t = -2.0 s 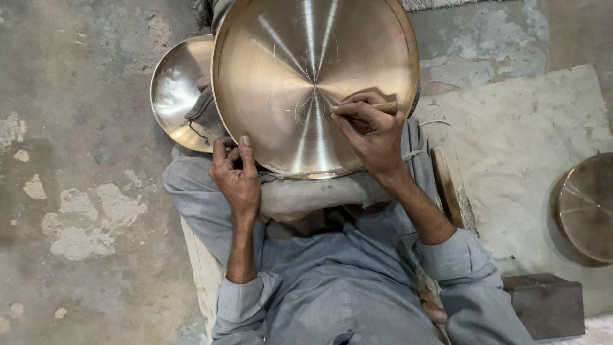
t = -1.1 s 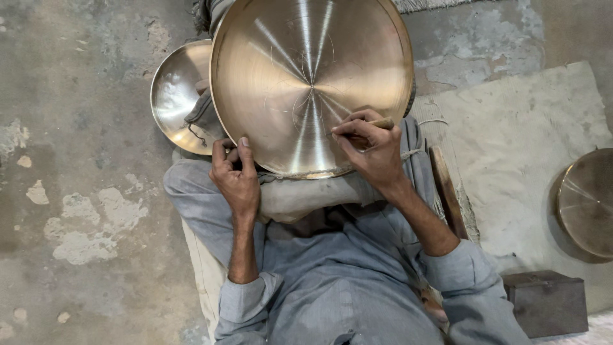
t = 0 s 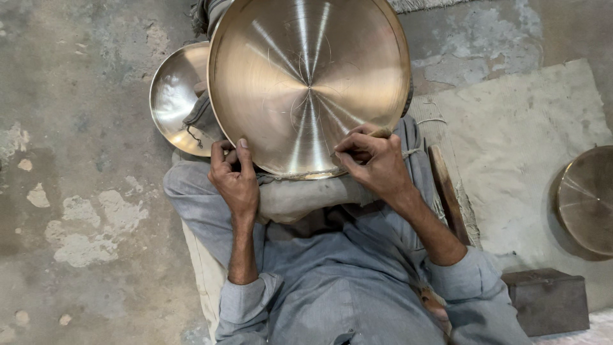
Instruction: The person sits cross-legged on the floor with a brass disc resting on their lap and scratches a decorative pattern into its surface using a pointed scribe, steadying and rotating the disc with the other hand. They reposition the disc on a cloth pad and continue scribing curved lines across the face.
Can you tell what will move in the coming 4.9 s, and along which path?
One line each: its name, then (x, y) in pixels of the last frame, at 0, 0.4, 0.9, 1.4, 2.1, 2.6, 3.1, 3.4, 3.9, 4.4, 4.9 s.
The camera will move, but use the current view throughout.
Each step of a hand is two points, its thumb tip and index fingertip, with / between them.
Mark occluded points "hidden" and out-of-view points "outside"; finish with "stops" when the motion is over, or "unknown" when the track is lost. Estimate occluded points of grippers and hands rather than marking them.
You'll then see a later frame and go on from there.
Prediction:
pointed scribe: (371, 138) (372, 133) (417, 114) (419, 10) (376, 111) (372, 109) (370, 111) (370, 111) (369, 110) (367, 113) (369, 120)
left hand: (242, 140)/(242, 149) (240, 141)/(240, 147) (209, 100)/(206, 101) (243, 147)/(236, 145) (226, 111)/(208, 90) (231, 118)/(212, 102) stops
right hand: (338, 154)/(337, 149) (343, 159)/(341, 155) (384, 129)/(391, 133) (392, 10)/(391, 11) (335, 120)/(334, 114) (332, 118)/(332, 110) (331, 119)/(331, 113) (331, 118)/(331, 113) (330, 118)/(330, 112) (330, 122)/(329, 117) (330, 130)/(331, 125)

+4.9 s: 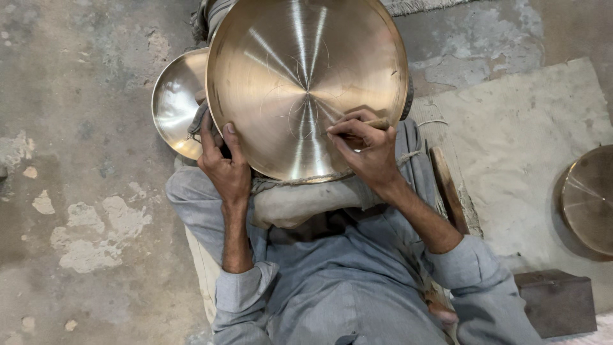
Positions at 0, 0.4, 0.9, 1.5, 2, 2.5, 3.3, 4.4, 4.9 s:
pointed scribe: (369, 125) (369, 132) (370, 129) (369, 134) (371, 137) (370, 141) (383, 137) (456, 2) (372, 111)
right hand: (330, 135)/(330, 130) (333, 142)/(332, 136) (333, 139)/(333, 133) (333, 145)/(333, 141) (335, 149)/(335, 143) (336, 159)/(335, 155) (353, 154)/(351, 150) (410, 10)/outside (332, 121)/(331, 116)

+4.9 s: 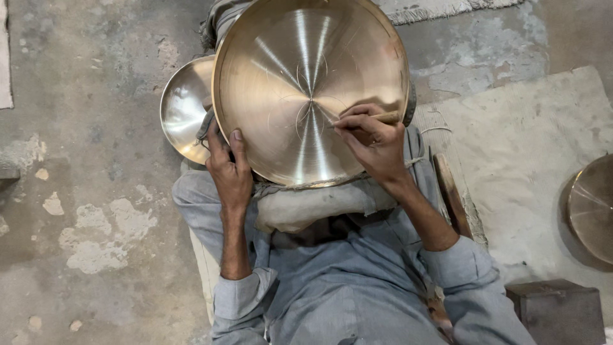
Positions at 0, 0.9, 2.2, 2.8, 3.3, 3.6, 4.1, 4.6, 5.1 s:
pointed scribe: (377, 119) (374, 119) (373, 124) (376, 132) (378, 138) (377, 140) (379, 142) (381, 139) (422, 120)
left hand: (235, 133)/(220, 116) (231, 128)/(213, 108) (232, 131)/(216, 112) (232, 129)/(213, 111) (233, 130)/(215, 112) (233, 130)/(214, 112) (231, 130)/(213, 111) (231, 130)/(214, 111) (223, 111)/(219, 114)
right hand: (338, 129)/(337, 124) (334, 127)/(334, 122) (335, 133)/(334, 129) (338, 144)/(339, 139) (342, 150)/(343, 146) (343, 154)/(343, 150) (346, 162)/(345, 158) (352, 164)/(349, 160) (392, 135)/(395, 139)

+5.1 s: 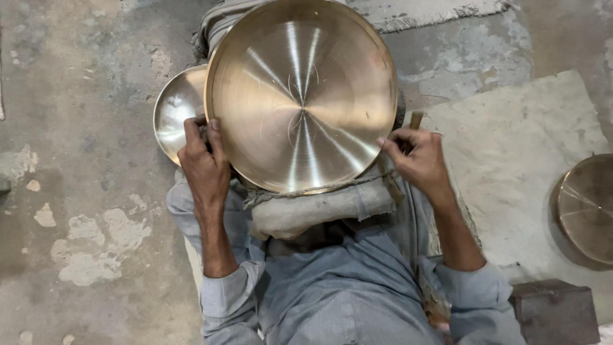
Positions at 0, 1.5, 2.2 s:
pointed scribe: (413, 127) (364, 127) (362, 125)
left hand: (215, 120)/(212, 123) (233, 146)/(212, 129) (232, 147)/(211, 130)
right hand: (384, 142)/(387, 145) (325, 136)/(324, 128) (324, 135)/(324, 129)

